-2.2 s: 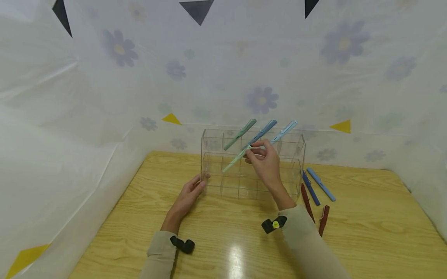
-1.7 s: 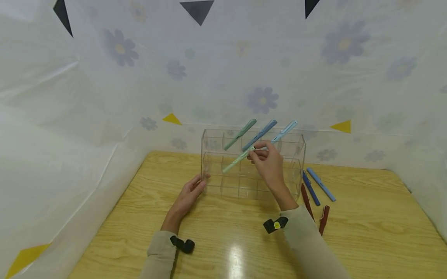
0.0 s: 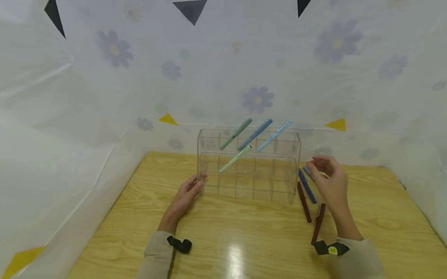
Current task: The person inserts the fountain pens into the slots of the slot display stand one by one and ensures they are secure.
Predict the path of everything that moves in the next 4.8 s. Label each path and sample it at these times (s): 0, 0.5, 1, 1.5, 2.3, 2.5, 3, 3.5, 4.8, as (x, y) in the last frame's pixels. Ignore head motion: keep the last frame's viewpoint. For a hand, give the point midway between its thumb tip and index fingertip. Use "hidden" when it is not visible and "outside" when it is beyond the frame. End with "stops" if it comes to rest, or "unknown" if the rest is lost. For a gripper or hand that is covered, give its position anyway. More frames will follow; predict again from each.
medium blue fountain pen: (316, 183) (316, 183) (316, 183) (317, 183) (328, 169) (332, 164) (329, 166) (316, 169) (271, 149)
right hand: (312, 162) (323, 169) (322, 176) (320, 184) (331, 168) (334, 163) (328, 160) (322, 153) (287, 138)

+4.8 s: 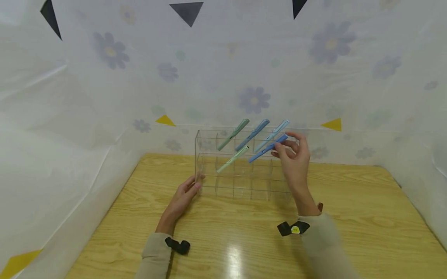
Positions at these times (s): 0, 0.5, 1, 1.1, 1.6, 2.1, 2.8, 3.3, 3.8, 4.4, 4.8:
medium blue fountain pen: (268, 149) (252, 155) (250, 159) stops
right hand: (283, 138) (267, 145) (263, 147) (264, 148) (266, 151) (275, 152) (296, 160) (308, 161) (309, 169) (306, 179) (305, 185)

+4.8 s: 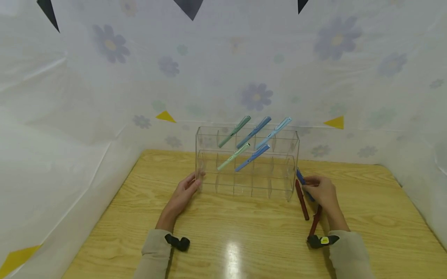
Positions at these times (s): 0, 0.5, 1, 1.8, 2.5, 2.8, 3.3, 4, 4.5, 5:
navy blue fountain pen: (305, 185) (310, 177) (320, 163) (320, 165) (306, 164) (297, 158) (290, 147) (277, 150) (269, 156) (270, 157)
right hand: (306, 183) (312, 177) (321, 163) (321, 155) (313, 148) (307, 142) (304, 134) (291, 138) (284, 145) (284, 147)

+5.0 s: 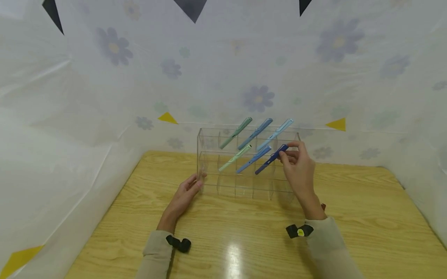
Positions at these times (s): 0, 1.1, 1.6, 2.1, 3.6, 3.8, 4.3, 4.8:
dark red fountain pen: (304, 202) (304, 202) (304, 202) (304, 202) (305, 202) (305, 201) (310, 191) (313, 185)
right hand: (285, 148) (299, 154) (309, 166) (312, 172) (301, 190) (303, 188) (313, 174) (318, 166)

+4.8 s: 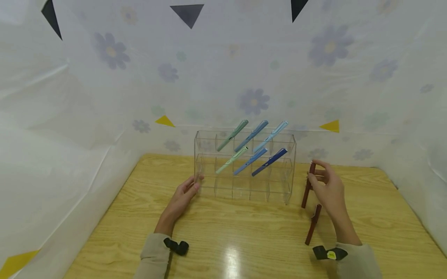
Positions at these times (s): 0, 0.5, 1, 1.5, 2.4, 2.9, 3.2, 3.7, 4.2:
dark red fountain pen: (308, 185) (302, 181) (288, 173) (273, 166) (245, 169) (233, 175) (230, 179) (229, 181) (231, 183)
right hand: (313, 167) (309, 164) (298, 157) (283, 151) (260, 157) (247, 165) (242, 169) (241, 172) (244, 174)

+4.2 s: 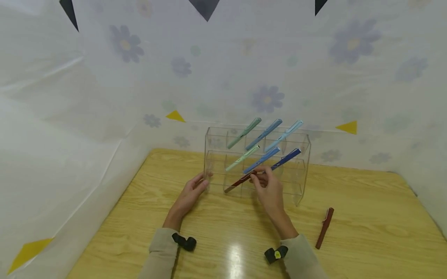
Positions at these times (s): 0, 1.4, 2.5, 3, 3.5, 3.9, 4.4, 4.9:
dark red fountain pen: (325, 228) (325, 228) (327, 230) (330, 225) (324, 216) (317, 204) (307, 188) (299, 177)
right hand: (254, 173) (328, 190) (326, 210) (329, 204) (329, 197) (324, 184) (316, 172) (311, 162)

